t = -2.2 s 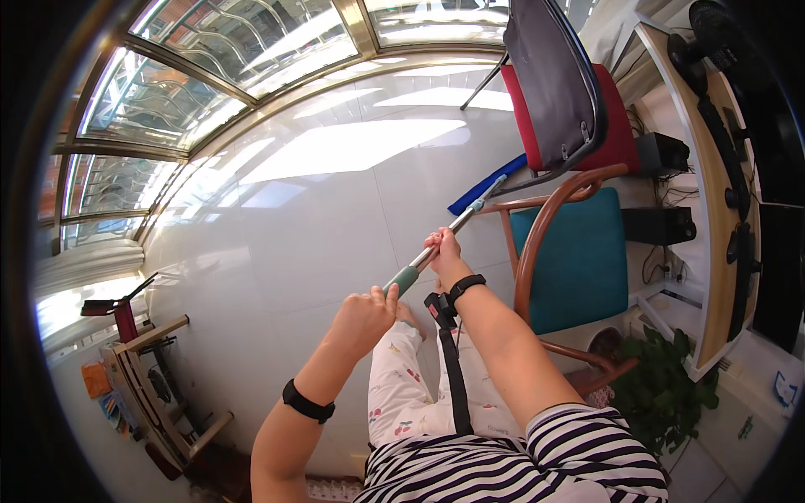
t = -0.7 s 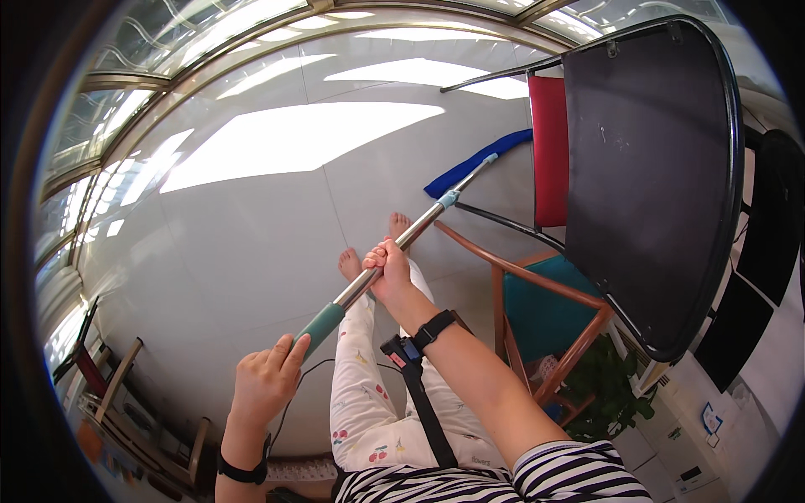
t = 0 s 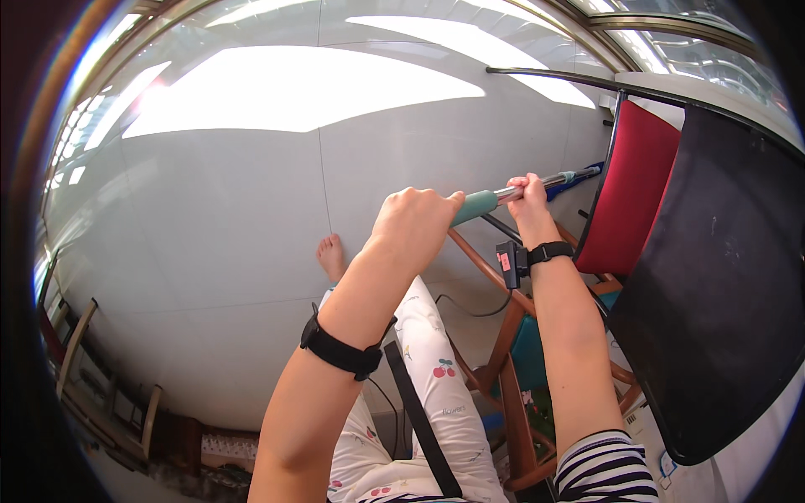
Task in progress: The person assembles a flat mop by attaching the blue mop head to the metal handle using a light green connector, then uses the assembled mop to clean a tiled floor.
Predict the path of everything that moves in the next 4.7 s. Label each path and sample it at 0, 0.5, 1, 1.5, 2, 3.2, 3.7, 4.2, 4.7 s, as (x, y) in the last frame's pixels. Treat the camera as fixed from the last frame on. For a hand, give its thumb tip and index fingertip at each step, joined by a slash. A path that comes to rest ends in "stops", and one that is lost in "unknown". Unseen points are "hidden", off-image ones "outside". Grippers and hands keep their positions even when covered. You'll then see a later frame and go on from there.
mop with blue flat head and green-gripped metal handle: (513, 192) (451, 220) (551, 174) (509, 198) (524, 256) (171, 431) outside outside hidden
left hand: (434, 224)/(459, 199) (301, 393)/(304, 357) (427, 332)/(442, 278) (401, 423)/(389, 376) (448, 480)/(440, 464) outside unknown
right hand: (531, 174)/(533, 180) (401, 243)/(411, 241) (513, 176)/(516, 177) (455, 222)/(469, 224) (465, 270)/(481, 265) (176, 409)/(183, 410) (343, 56)/(346, 86) (554, 12)/(558, 19) (264, 36)/(266, 43)

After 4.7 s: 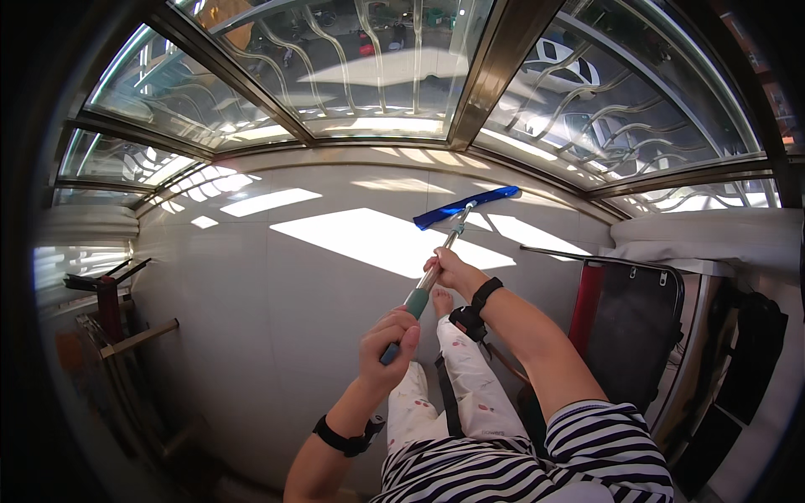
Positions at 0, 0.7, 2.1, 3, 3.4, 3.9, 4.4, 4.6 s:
mop with blue flat head and green-gripped metal handle: (448, 244) (297, 315) (294, 418) (316, 323) (278, 261) (203, 266) (197, 375) (194, 396)
left hand: (417, 331)/(411, 345) (290, 420)/(296, 424) (311, 496)/(305, 496) (301, 417)/(297, 405) (206, 304)/(210, 297) (181, 335)/(178, 333) (190, 432)/(186, 431) (188, 438)/(184, 439)
right hand: (434, 251)/(435, 255) (306, 316)/(309, 318) (313, 418)/(317, 416) (349, 304)/(354, 305) (309, 263)/(308, 262) (236, 274)/(237, 274) (229, 387)/(233, 386) (225, 401)/(227, 399)

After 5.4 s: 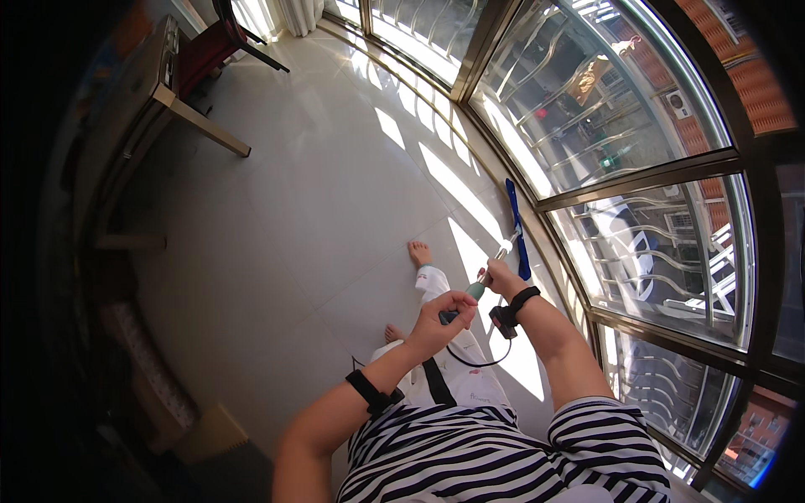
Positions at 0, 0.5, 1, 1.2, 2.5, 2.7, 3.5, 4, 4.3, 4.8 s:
mop with blue flat head and green-gripped metal handle: (496, 260) (470, 199) (396, 119) (355, 141) (401, 158) (436, 159) (233, 231) (284, 130) (357, 79) (305, 80)
left hand: (474, 314)/(475, 309) (414, 212)/(415, 207) (375, 165)/(376, 160) (328, 209)/(333, 203) (349, 190)/(356, 184) (414, 192)/(424, 192) (234, 273)/(239, 277) (228, 169)/(235, 178) (315, 89)/(321, 93) (229, 95)/(238, 95)
right hand: (489, 264)/(486, 264) (454, 222)/(451, 228) (391, 152)/(392, 158) (351, 183)/(354, 191) (402, 184)/(401, 190) (427, 187)/(427, 190) (251, 261)/(253, 262) (304, 164)/(305, 168) (368, 115)/(368, 118) (300, 135)/(302, 139)

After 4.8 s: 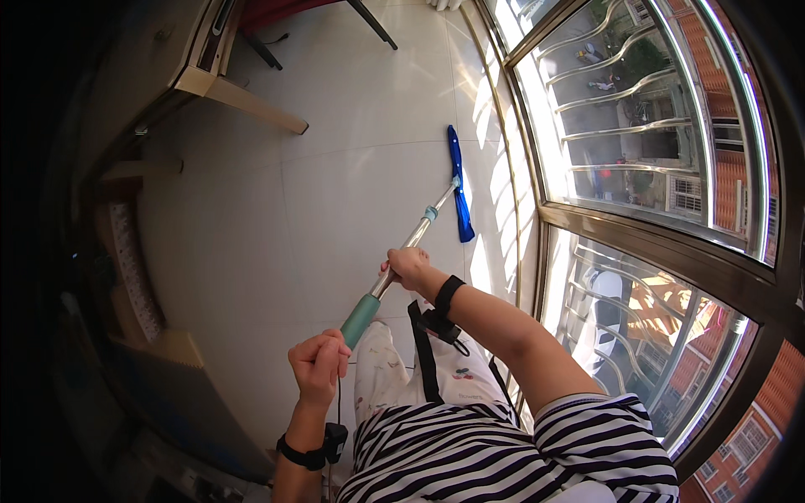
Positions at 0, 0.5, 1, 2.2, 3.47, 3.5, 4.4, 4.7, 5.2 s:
mop with blue flat head and green-gripped metal handle: (414, 239) (367, 232) (462, 163) (446, 65) (432, 24) (431, 27) (331, 110) (316, 65) (295, 54)
left hand: (318, 349)/(333, 368) (344, 377)/(358, 395) (428, 227)/(433, 244) (405, 85)/(413, 101) (419, 59)/(434, 67) (410, 65)/(426, 72) (336, 176)/(339, 190) (293, 108)/(288, 116) (230, 116)/(238, 116)
right hand: (376, 261)/(376, 263) (358, 245)/(355, 250) (451, 176)/(451, 179) (440, 105)/(440, 108) (434, 66)/(441, 70) (432, 71)/(439, 75) (341, 147)/(345, 150) (328, 96)/(331, 97) (307, 91)/(313, 89)

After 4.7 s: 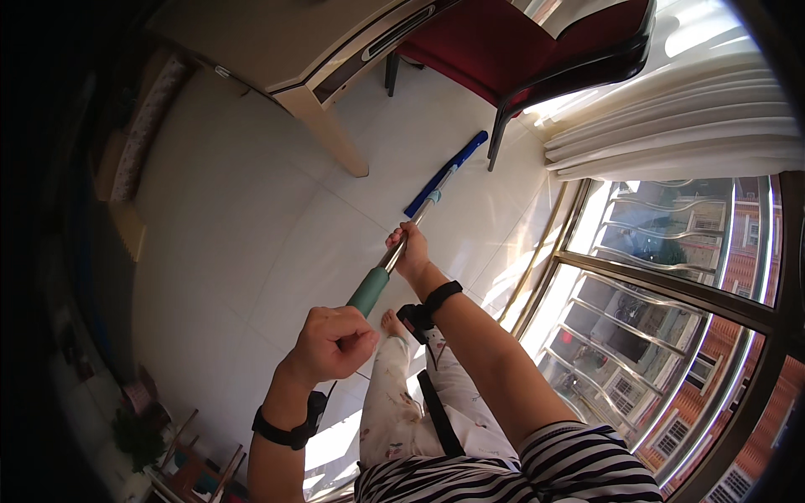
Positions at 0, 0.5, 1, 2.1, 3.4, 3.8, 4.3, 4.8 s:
mop with blue flat head and green-gripped metal handle: (414, 221) (406, 174) (416, 127) (365, 270) (359, 302) (397, 313) (463, 280) (342, 309)
left hand: (366, 333)/(357, 343) (300, 268)/(309, 282) (367, 173)/(375, 185) (283, 404)/(294, 431) (250, 406)/(259, 422) (256, 405)/(266, 422) (375, 364)/(389, 387) (271, 453)/(298, 474)
right hand: (399, 224)/(401, 227) (386, 201)/(392, 198) (419, 143)/(421, 143) (361, 296)/(365, 296) (348, 317)/(356, 320) (368, 322)/(370, 327) (435, 286)/(432, 287) (338, 324)/(342, 326)

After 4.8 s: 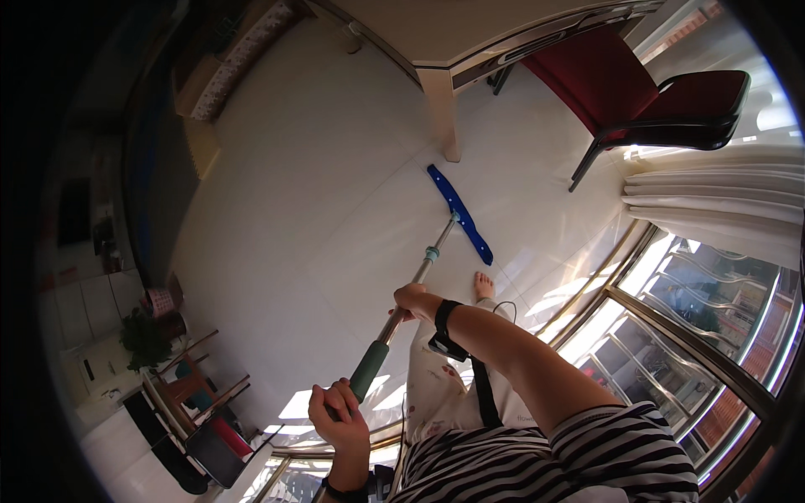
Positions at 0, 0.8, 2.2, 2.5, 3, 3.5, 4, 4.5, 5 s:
mop with blue flat head and green-gripped metal handle: (419, 277) (277, 278) (298, 133) (243, 159) (218, 154) (307, 91) (362, 50) (321, 66) (274, 131)
left hand: (318, 385)/(337, 411) (203, 356)/(211, 376) (231, 154)/(229, 169) (178, 213)/(172, 229) (164, 206)/(155, 218) (247, 126)/(236, 140) (303, 59)/(305, 68) (274, 105)/(272, 111) (216, 211)/(215, 219)
right hand: (402, 291)/(404, 294) (293, 293)/(299, 295) (337, 143)/(338, 145) (261, 186)/(265, 192) (247, 175)/(251, 179) (349, 106)/(351, 108) (405, 67)/(406, 67) (352, 79)/(354, 80) (292, 156)/(299, 155)

